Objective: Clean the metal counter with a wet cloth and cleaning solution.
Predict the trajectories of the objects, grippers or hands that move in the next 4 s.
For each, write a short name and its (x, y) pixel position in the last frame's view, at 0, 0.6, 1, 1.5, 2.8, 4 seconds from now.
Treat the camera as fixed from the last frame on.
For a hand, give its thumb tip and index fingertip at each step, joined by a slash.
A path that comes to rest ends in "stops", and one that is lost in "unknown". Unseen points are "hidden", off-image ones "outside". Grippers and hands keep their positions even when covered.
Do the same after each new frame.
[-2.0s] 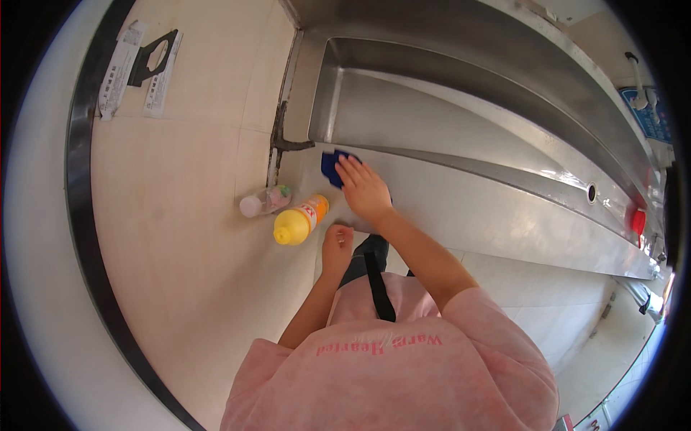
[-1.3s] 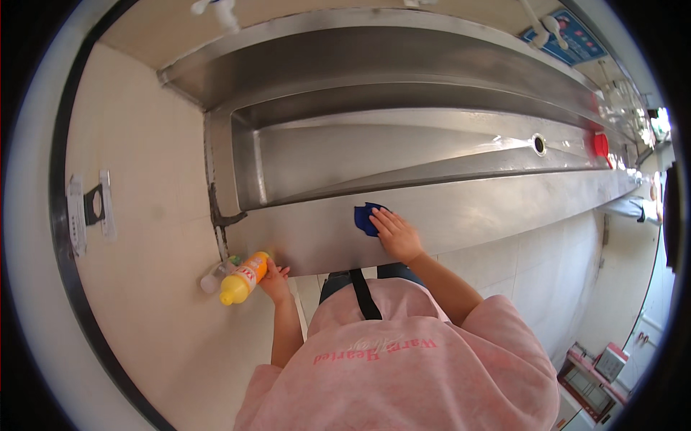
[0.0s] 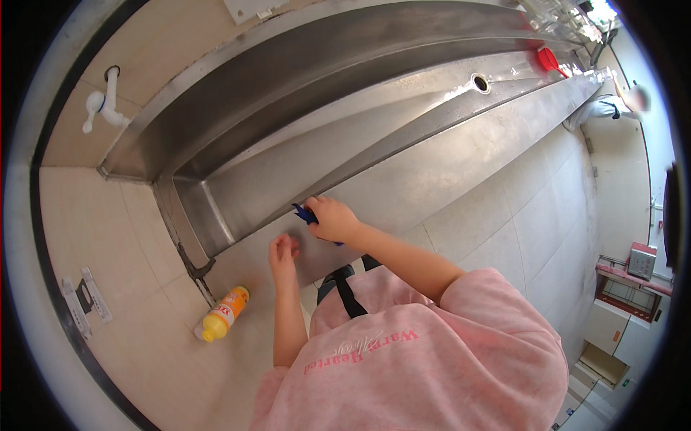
blue cleaning cloth: (310, 218) (298, 216) (286, 221) (307, 211) (296, 195) hidden
left hand: (286, 238)/(289, 236) (273, 209)/(308, 205) (271, 205)/(282, 197) (302, 195)/(319, 188) (283, 177)/(303, 175) (304, 180)/(297, 182)
right hand: (315, 226)/(309, 209) (296, 201)/(279, 191) (296, 215)/(282, 200) (285, 193)/(255, 189) (271, 167)/(245, 161) (287, 160)/(269, 143)

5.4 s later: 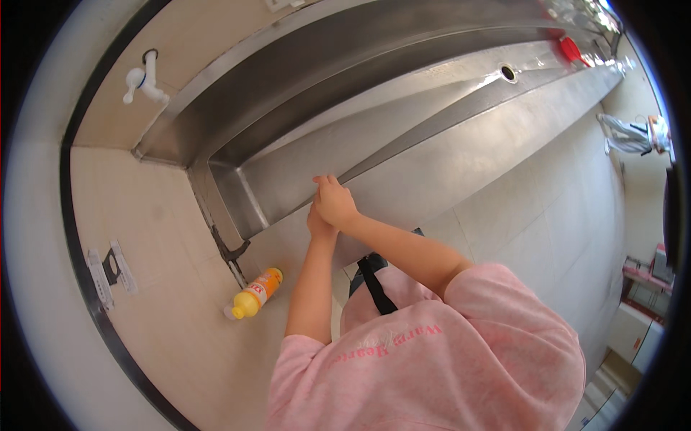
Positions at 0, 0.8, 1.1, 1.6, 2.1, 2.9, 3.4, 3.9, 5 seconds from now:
blue cleaning cloth: hidden (401, 230) (509, 234) (561, 235) (595, 212) (621, 206) (631, 184) (634, 178) (637, 180)
left hand: (341, 196)/(329, 184) (406, 229)/(399, 218) (499, 237)/(501, 225) (551, 238)/(551, 230) (589, 217)/(589, 208) (622, 208)/(620, 201) (632, 185)/(631, 180) (636, 180)/(633, 176) (638, 179)/(636, 179)
right hand: (321, 195)/(319, 180) (411, 240)/(408, 222) (519, 244)/(518, 228) (571, 239)/(571, 228) (600, 214)/(601, 207) (624, 207)/(620, 203) (631, 187)/(630, 184) (636, 179)/(633, 175) (638, 182)/(635, 176)

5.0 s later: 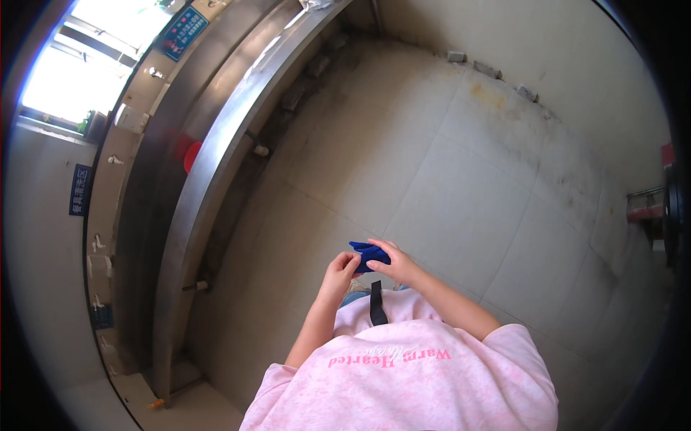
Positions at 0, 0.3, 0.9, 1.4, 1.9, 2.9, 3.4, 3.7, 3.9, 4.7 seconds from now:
blue cleaning cloth: (370, 256) (375, 258) (375, 259) (370, 287) (347, 311) (260, 393) (211, 370) (203, 370) (201, 372) (197, 399)
left hand: (360, 258)/(362, 257) (369, 262)/(369, 257) (362, 266)/(364, 258) (362, 286)/(365, 280) (340, 310)/(339, 303) (243, 392)/(249, 392) (215, 377)/(210, 371) (208, 377)/(205, 373) (207, 379)/(205, 376) (203, 406)/(203, 405)
right hand: (370, 263)/(372, 240) (378, 259)/(377, 245) (381, 265)/(383, 252) (376, 285)/(373, 255) (351, 305)/(346, 301) (252, 391)/(253, 382) (200, 367)/(203, 365) (192, 367)/(197, 364) (191, 371)/(197, 367) (191, 395)/(194, 394)

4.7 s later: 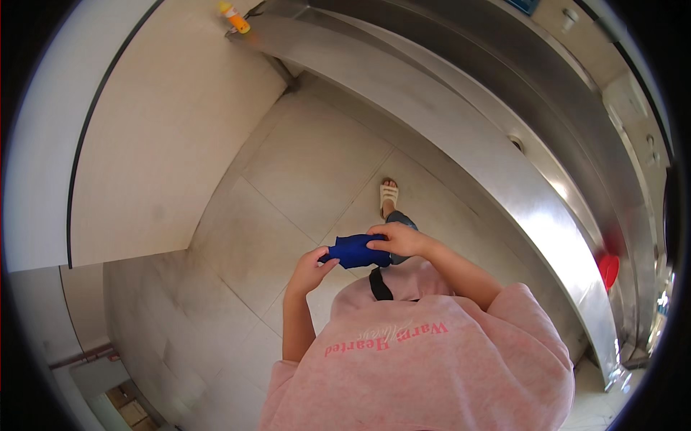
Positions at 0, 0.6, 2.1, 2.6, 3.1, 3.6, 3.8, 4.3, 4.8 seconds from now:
blue cleaning cloth: (356, 251) (352, 60) (316, 55) (277, 38) (339, 67) (327, 55) (289, 52) (304, 62) (436, 130)
left hand: (339, 260)/(337, 254) (330, 87)/(330, 71) (245, 185)/(246, 187) (226, 122)/(229, 125) (241, 91)/(243, 96) (224, 96)/(226, 99) (224, 102)/(225, 105) (242, 84)/(245, 86) (328, 55)/(331, 41)
right hand: (370, 246)/(368, 240) (374, 87)/(366, 77) (306, 54)/(319, 40) (265, 41)/(274, 29) (334, 70)/(347, 55) (323, 51)/(341, 44) (280, 51)/(294, 39) (291, 62)/(302, 50) (431, 124)/(451, 118)

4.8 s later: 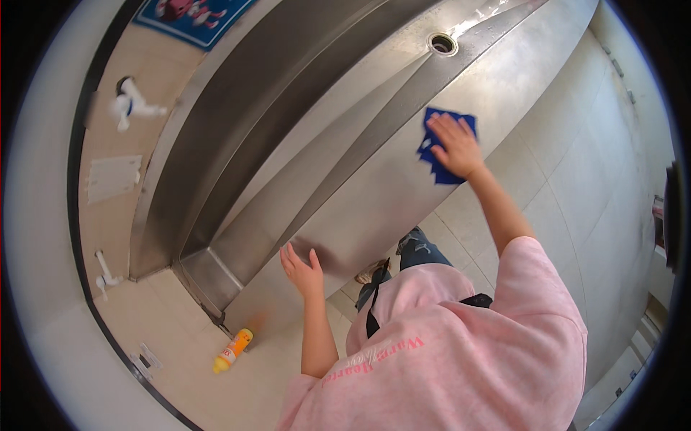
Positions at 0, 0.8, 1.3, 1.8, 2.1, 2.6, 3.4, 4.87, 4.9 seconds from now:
blue cleaning cloth: (448, 144) (398, 172) (493, 88) (478, 130) (421, 177) (320, 249) (235, 229) (161, 212) (161, 219)
left hand: (310, 252)/(287, 246) (314, 236)/(289, 235) (315, 235)/(290, 234) (321, 231)/(294, 231) (324, 231)/(295, 231) unknown
right hand: (436, 147)/(433, 121) (386, 190)/(378, 158) (483, 81)/(490, 66) (465, 122)/(482, 103) (408, 177)/(418, 150) (310, 259)/(302, 234) (224, 220)/(212, 213) (172, 209)/(162, 220) (171, 216)/(162, 227)

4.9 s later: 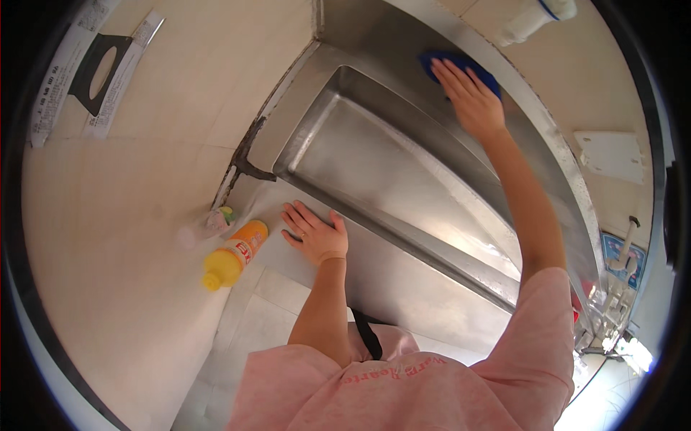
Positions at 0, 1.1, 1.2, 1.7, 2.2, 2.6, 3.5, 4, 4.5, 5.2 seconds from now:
blue cleaning cloth: (459, 74) (520, 220) (528, 239) (522, 210) (420, 111) (427, 106) (297, 124) (298, 108) (324, 159) (443, 122)
left hand: (332, 212)/(295, 202) (319, 207)/(287, 199) (317, 208)/(285, 199) (317, 209)/(284, 201) (323, 209)/(290, 201) (329, 212)/(294, 202) (331, 213)/(295, 203) (333, 214)/(296, 204) (333, 210)/(297, 201) (323, 210)/(290, 202)
right hand: (462, 96)/(443, 69) (523, 223)/(529, 206) (533, 238)/(539, 225) (521, 211)/(527, 207) (420, 119)/(421, 103) (422, 114)/(428, 93) (304, 120)/(289, 119) (292, 119)/(278, 112) (328, 149)/(323, 153) (439, 136)/(430, 117)

